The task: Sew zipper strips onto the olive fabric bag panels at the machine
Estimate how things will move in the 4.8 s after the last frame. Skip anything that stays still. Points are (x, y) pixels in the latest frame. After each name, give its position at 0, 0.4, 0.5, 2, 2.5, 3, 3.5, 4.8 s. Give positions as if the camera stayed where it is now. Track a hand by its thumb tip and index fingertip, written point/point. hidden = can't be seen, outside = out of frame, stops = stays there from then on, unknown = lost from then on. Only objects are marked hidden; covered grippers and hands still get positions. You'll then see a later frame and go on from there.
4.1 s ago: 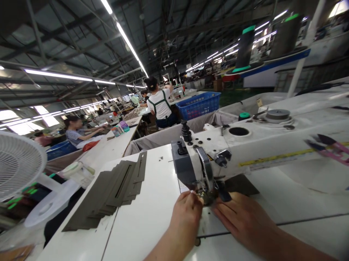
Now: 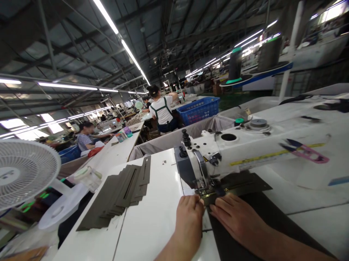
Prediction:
olive fabric panel with zipper and sewn strip: (248, 207) (251, 205) (253, 205) (248, 199) (241, 195) (230, 220) outside (238, 241)
left hand: (203, 206)/(205, 205) (203, 204)/(206, 203) (203, 203)/(205, 203) (201, 197)/(203, 201) (199, 198)/(202, 203) (198, 202)/(201, 205) (205, 235)/(213, 234) (220, 231)/(216, 229)
right hand: (217, 208)/(209, 209) (215, 203)/(203, 198) (215, 202)/(203, 198) (211, 194)/(206, 200) (210, 194)/(206, 200) (232, 208)/(223, 191) (235, 226)/(240, 242) (267, 247)/(251, 247)

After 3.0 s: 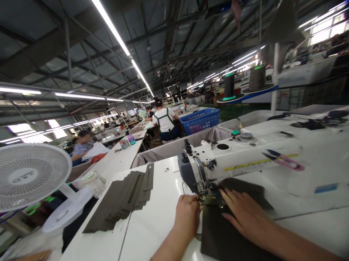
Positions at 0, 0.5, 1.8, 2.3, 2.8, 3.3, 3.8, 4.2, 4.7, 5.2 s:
olive fabric panel with zipper and sewn strip: (229, 223) (230, 257) (234, 237) (234, 244) (235, 241) (233, 243) (228, 233) (230, 236) (231, 231) (247, 238)
left hand: (199, 206)/(202, 209) (205, 235)/(213, 234) (218, 228)/(216, 230) (216, 230)/(216, 234) (215, 229)/(216, 231) (211, 221)/(215, 226) (201, 206)/(206, 210) (206, 211)/(211, 212) (199, 202)/(202, 208) (205, 231)/(210, 237)
right hand: (231, 212)/(222, 196) (230, 221)/(235, 237) (257, 240)/(245, 242) (218, 219)/(211, 213) (204, 211)/(211, 213) (259, 237)/(239, 226) (274, 214)/(258, 215) (264, 203)/(256, 206) outside (247, 214)/(237, 203)

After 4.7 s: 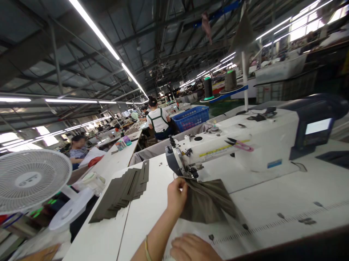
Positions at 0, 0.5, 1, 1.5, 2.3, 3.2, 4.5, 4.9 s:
olive fabric panel with zipper and sewn strip: (206, 202) (218, 205) (221, 203) (223, 207) (219, 214) (217, 211) (213, 189) (211, 185)
left hand: (184, 185)/(186, 189) (188, 204)/(192, 208) (192, 202)/(195, 201) (193, 205)/(196, 199) (190, 202)/(196, 194) (191, 198)/(195, 191) (193, 197)/(196, 195) (192, 194)/(194, 191)
right hand: (179, 248)/(178, 250) (221, 190)/(215, 184) (211, 168)/(209, 172) (212, 170)/(216, 173) (201, 193)/(193, 185) (197, 192)/(194, 190) (205, 208)/(198, 208) (201, 206)/(194, 200)

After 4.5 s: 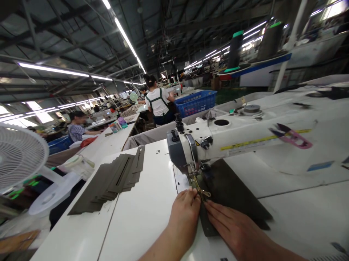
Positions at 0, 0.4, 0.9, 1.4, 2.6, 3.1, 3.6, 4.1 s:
olive fabric panel with zipper and sewn strip: (229, 194) (224, 187) (217, 192) (218, 192) (224, 178) (219, 181) (220, 176) (221, 171)
left hand: (198, 200)/(201, 197) (195, 195)/(199, 190) (193, 195)/(199, 187) (194, 196)/(199, 189) (198, 197)/(203, 194) (193, 202)/(199, 195) (196, 200)/(202, 201) (196, 188)/(198, 189)
right hand: (219, 224)/(204, 217) (211, 217)/(200, 206) (201, 178)/(199, 181) (201, 175)/(199, 177) (210, 202)/(198, 191) (209, 201)/(199, 193) (211, 197)/(197, 192) (205, 183)/(194, 184)

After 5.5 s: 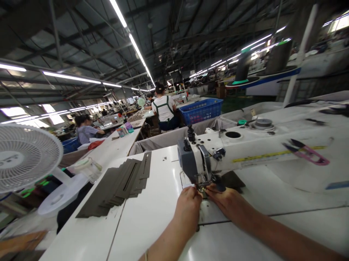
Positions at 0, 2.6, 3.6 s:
olive fabric panel with zipper and sewn strip: (228, 181) (242, 218) (246, 217)
right hand: (211, 193)/(205, 197) (221, 187)/(219, 192) (214, 194)/(205, 197)

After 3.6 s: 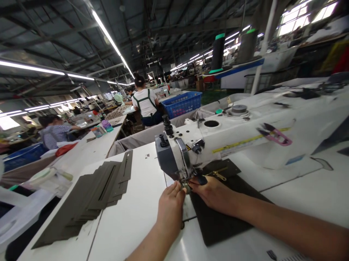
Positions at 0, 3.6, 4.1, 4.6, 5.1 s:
right hand: (197, 189)/(188, 193) outside unknown

